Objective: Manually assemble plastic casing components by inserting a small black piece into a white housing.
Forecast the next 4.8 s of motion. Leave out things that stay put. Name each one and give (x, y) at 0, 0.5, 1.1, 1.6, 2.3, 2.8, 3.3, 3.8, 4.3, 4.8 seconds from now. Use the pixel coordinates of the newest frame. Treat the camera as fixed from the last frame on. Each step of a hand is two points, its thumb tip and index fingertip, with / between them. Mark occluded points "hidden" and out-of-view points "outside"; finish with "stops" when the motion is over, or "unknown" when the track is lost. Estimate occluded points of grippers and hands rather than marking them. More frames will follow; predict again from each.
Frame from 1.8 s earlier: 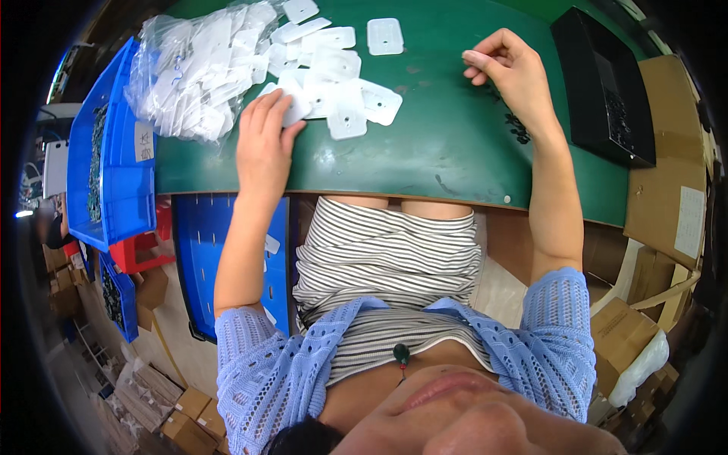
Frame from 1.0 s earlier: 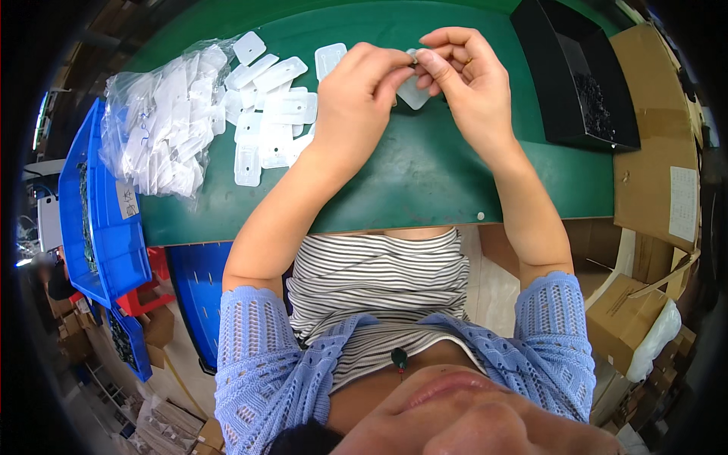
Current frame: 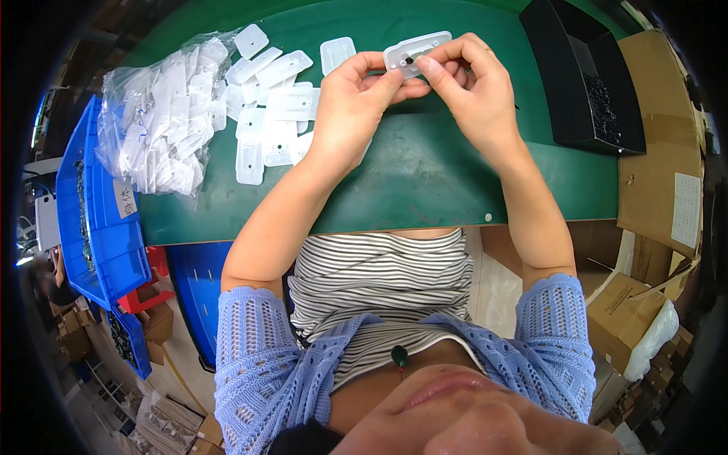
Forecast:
white plastic housing: (416, 55) (410, 54) (431, 71) (264, 167) (263, 274) (258, 290) hidden hidden hidden hidden
small black piece: (408, 60) (410, 60) (419, 72) hidden hidden hidden hidden hidden hidden hidden
white plastic housing: (338, 55) (338, 55) (338, 55) (338, 55) (338, 55) (338, 55) (355, 45) (403, 50) (401, 52) (404, 58)
small black piece: hidden hidden hidden hidden hidden hidden (437, 46) (421, 57) (416, 66) (407, 59)
left hand: (401, 66)/(403, 63) (403, 61)/(396, 62) (413, 75)/(412, 72) (226, 150)/(229, 139) (254, 272)/(254, 273) (298, 139)/(282, 119) (357, 56)/(336, 33) (404, 69)/(409, 33) (407, 74)/(410, 67) (394, 60)/(395, 49)
right hand: (423, 65)/(435, 66) (422, 59)/(432, 56) (426, 76)/(437, 69) (470, 39)/(468, 32) (456, 81)/(465, 81) (448, 66)/(451, 62) (446, 47)/(449, 42) (433, 54)/(432, 35) (423, 65)/(424, 49) (422, 68)/(430, 66)

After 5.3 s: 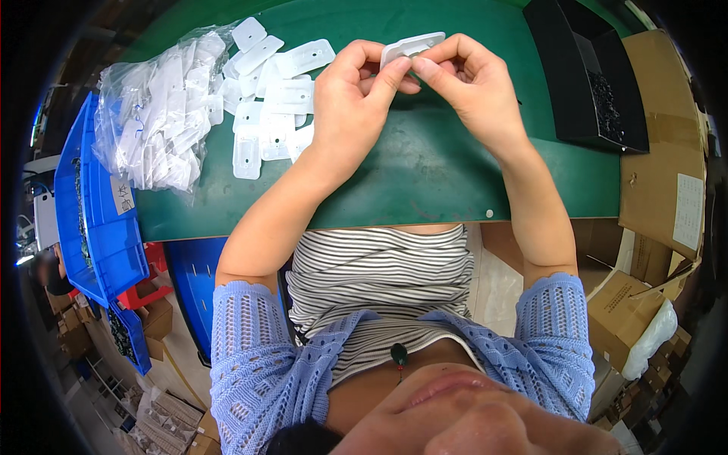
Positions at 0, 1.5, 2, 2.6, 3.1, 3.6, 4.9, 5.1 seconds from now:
white plastic housing: (412, 49) (259, 273) (248, 271) (248, 271) hidden hidden hidden hidden
white plastic housing: (305, 58) (305, 58) (305, 58) (323, 55) (407, 81) (414, 81) (421, 61) (428, 67)
small black piece: hidden hidden hidden (431, 55) (423, 46) (411, 52) (416, 61) (423, 68)
left hand: (406, 61)/(401, 60) (242, 257)/(244, 259) (232, 256)/(231, 257) (313, 56)/(332, 30) (411, 54)/(417, 33) (405, 59)/(408, 46) (409, 63)/(402, 62) (415, 69)/(410, 68)
right hand: (417, 64)/(424, 64) (483, 69)/(486, 61) (471, 60)/(476, 56) (442, 49)/(431, 34) (441, 43)/(437, 22) (429, 53)/(435, 47) (423, 69)/(433, 55) (420, 74)/(435, 71)

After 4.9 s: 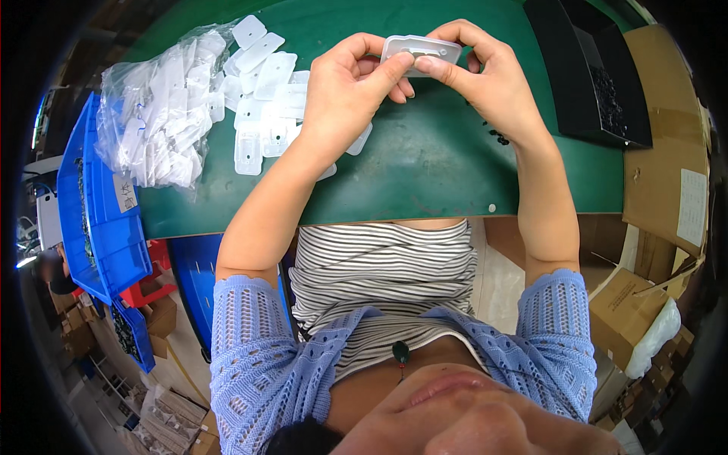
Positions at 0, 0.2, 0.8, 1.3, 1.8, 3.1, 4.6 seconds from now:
white plastic housing: (421, 55) (428, 61) (292, 136) (262, 272) (267, 275) hidden hidden
white plastic housing: (290, 100) (290, 100) (290, 100) (290, 100) (290, 100) (419, 78) (405, 42)
left hand: (409, 57)/(403, 57) (415, 63)/(410, 63) (248, 129)/(254, 117) (246, 264)/(247, 267) (259, 255)/(255, 258) (403, 57)/(411, 44) (403, 54)/(394, 53)
right hand: (423, 63)/(433, 50) (420, 68)/(435, 65) (453, 42)/(450, 31) (473, 89)/(486, 82) (465, 70)/(474, 70) (427, 52)/(425, 12) (416, 58)/(424, 58)

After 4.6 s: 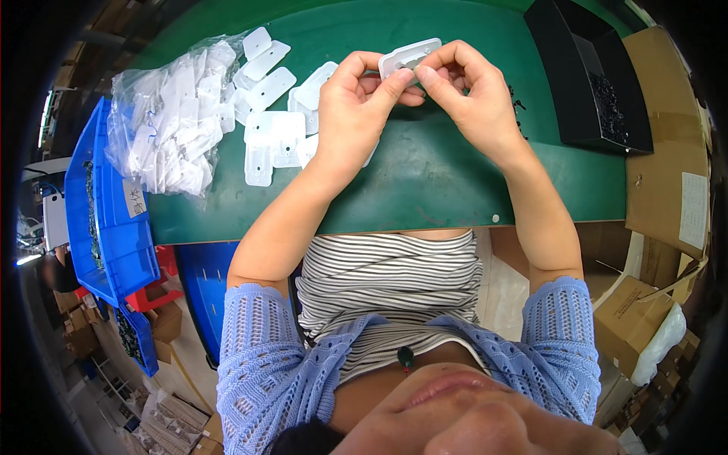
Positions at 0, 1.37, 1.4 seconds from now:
white plastic housing: (409, 58) (249, 212) (238, 228)
small black piece: (409, 65) (241, 210) (230, 226)
left hand: (408, 68)/(400, 67) (224, 182)/(233, 172) (213, 206)/(221, 197)
right hand: (420, 72)/(428, 72) (477, 63)/(479, 58) (477, 74)/(479, 67)

